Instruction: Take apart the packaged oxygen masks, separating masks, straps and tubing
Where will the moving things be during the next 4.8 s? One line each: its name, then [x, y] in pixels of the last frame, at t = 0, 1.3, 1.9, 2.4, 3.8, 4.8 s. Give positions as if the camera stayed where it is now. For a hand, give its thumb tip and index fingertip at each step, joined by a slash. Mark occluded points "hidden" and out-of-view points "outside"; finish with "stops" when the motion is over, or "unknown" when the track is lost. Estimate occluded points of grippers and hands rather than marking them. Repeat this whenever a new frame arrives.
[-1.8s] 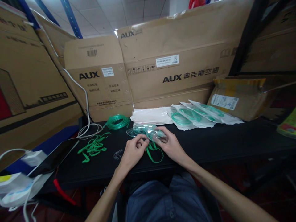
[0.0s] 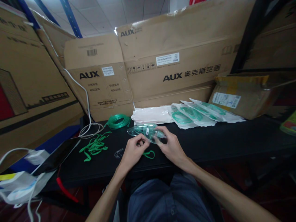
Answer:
clear oxygen mask: [154, 133] [162, 130] [161, 130] [161, 130] [151, 140] [149, 141]
green elastic strap: [148, 154] [153, 152] [153, 147] [93, 121] hidden hidden
small metal nose clip: [148, 131] hidden hidden hidden hidden [145, 140]
left hand: [149, 142]/[148, 145] [148, 155]/[150, 155] [151, 151]/[150, 151] [95, 120]/[92, 120] [144, 134]/[149, 137] [144, 139]/[148, 139]
right hand: [154, 137]/[153, 131] [159, 132]/[160, 126] [158, 132]/[158, 126] [158, 132]/[159, 126] [149, 140]/[148, 130] [151, 139]/[147, 135]

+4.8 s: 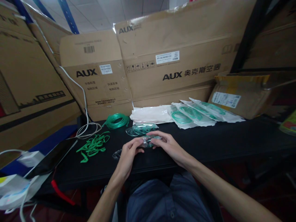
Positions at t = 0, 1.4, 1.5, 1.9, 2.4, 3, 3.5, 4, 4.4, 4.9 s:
clear oxygen mask: [149, 142] [154, 142] [154, 143] [154, 144] [154, 145] [152, 147] [148, 146] [149, 147] [148, 147] [147, 148]
small metal nose clip: [145, 141] [149, 139] [149, 139] [149, 140] [149, 140] [146, 145] [141, 145] [141, 147] [141, 147] [121, 151]
left hand: [144, 139]/[147, 139] [147, 143]/[146, 141] [149, 144]/[149, 143] [149, 144]/[150, 145] [149, 144]/[150, 144] [147, 150]/[148, 141] [143, 149]/[143, 141] [142, 151]/[144, 143] [142, 151]/[142, 145] [125, 154]/[126, 146]
right hand: [151, 140]/[146, 135] [152, 141]/[149, 138] [152, 141]/[148, 138] [151, 141]/[147, 137] [152, 138]/[148, 139] [148, 143]/[148, 140] [147, 150]/[143, 143] [146, 147]/[143, 142] [146, 146]/[144, 146] [145, 147]/[144, 145]

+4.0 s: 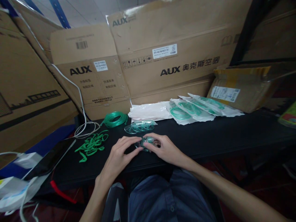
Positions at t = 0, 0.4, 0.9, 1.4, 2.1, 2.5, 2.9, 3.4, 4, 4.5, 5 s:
clear oxygen mask: [147, 144] [147, 144] [145, 146] [143, 145] [150, 138] [154, 121] [151, 124] [147, 125] [149, 125] hidden hidden
small metal nose clip: [140, 144] [140, 145] [119, 149] [118, 151] hidden hidden hidden hidden hidden hidden hidden
white and clear packaging pouch: [216, 105] [216, 105] [216, 105] [216, 105] [216, 105] [216, 105] [216, 105] [216, 105] [216, 105] [211, 103] [197, 97]
left hand: [141, 149]/[142, 141] [141, 149]/[141, 143] [124, 152]/[124, 144] [124, 154]/[124, 142] [144, 137]/[147, 136] [145, 122]/[149, 120] [145, 126]/[148, 123] [144, 126]/[147, 123] [143, 125]/[146, 121] stops
right hand: [144, 144]/[141, 140] [144, 144]/[142, 143] [144, 144]/[142, 142] [144, 149]/[140, 139] [147, 140]/[146, 133] [159, 117]/[158, 115] [156, 119]/[155, 119] [152, 122]/[151, 122] [155, 122]/[153, 118] [197, 96]/[198, 98] unknown

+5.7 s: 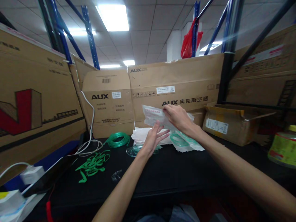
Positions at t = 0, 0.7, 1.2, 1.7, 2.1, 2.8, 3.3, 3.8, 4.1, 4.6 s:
white and clear packaging pouch: [166, 117] [146, 122] [146, 123] [149, 124] [150, 125] [152, 127] [138, 124] [149, 134] [151, 134] [151, 135]
coil of green tubing: hidden [148, 122] [149, 123] [152, 124] [153, 125] [155, 127] [171, 121] [174, 119] [175, 118] [176, 117]
clear oxygen mask: hidden [149, 122] [149, 123] [152, 125] [154, 127] [157, 129] [176, 126] [179, 124] stops
left hand: [159, 121]/[162, 121] [139, 124]/[141, 123] [137, 123]/[141, 122] [142, 124]/[145, 124] [139, 124]/[143, 124] [141, 125]/[144, 125] [132, 127]/[135, 125] [143, 129]/[143, 138] [145, 131]/[145, 131] [161, 135]/[158, 134]
right hand: [165, 111]/[163, 113] [171, 120]/[168, 123] [163, 125]/[165, 127] [161, 125]/[161, 127] [159, 128]/[159, 128] [158, 129]/[158, 129] [177, 115]/[177, 122] [184, 114]/[181, 121] [183, 113]/[181, 121] [182, 112]/[179, 119]

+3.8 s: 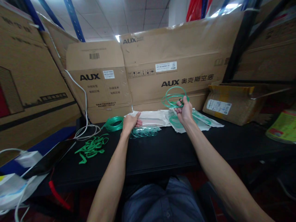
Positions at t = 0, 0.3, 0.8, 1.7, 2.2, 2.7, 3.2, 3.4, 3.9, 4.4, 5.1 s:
coil of green tubing: [175, 99] [176, 98] [175, 96] [161, 146] [160, 152] [160, 155] [159, 155] [159, 155] [164, 156] [167, 157] [172, 163]
clear oxygen mask: [180, 104] [180, 104] [180, 102] [138, 136] [139, 140] [141, 143] [144, 142] [144, 142] [135, 143] [131, 145] [131, 145]
green elastic strap: [184, 101] [187, 99] [190, 96] [146, 136] [147, 141] [150, 143] [149, 143] [148, 143] [147, 143] [148, 140] [148, 140]
left hand: [141, 112]/[141, 121] [143, 114]/[143, 113] [160, 118]/[156, 117] [130, 131]/[138, 137] [145, 136]/[145, 135] [148, 139]/[150, 140] [149, 142]/[149, 140] [148, 141]/[149, 139] [141, 139]/[140, 137] [155, 148]/[155, 141] [161, 149]/[160, 146]
right hand: [186, 92]/[182, 101] [186, 92]/[182, 101] [184, 91]/[181, 99] [164, 133]/[172, 140] [162, 138]/[160, 130] [151, 140]/[150, 140] [155, 139]/[154, 144] [153, 138]/[154, 144] [154, 138]/[155, 139] [166, 141]/[154, 143] [161, 147]/[159, 149]

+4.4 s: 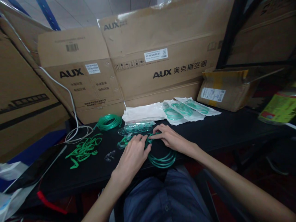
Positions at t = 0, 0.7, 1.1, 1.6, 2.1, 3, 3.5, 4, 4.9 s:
coil of green tubing: [161, 152] [165, 158] [165, 160] [164, 156] [157, 150] [109, 119] stops
clear oxygen mask: [124, 142] [124, 142] [124, 142] [124, 142] [124, 142] [124, 142] [129, 143] [142, 137] [146, 137]
green elastic strap: [129, 142] [129, 142] [129, 142] [129, 142] [129, 142] [129, 142] [129, 142] [153, 135] [146, 145]
left hand: [149, 144]/[149, 137] [155, 144]/[155, 141] [154, 148]/[151, 148] [154, 142]/[155, 140] [150, 134]/[157, 128] [105, 114]/[99, 116] [130, 140]/[127, 143] [145, 140]/[146, 132] [144, 141]/[145, 141]
right hand: [160, 136]/[148, 139] [155, 143]/[153, 145] [154, 144]/[151, 142] [156, 134]/[153, 135] [160, 126]/[156, 133] [161, 124]/[156, 133] [157, 130]/[157, 139] [145, 141]/[139, 129] [147, 141]/[140, 131]

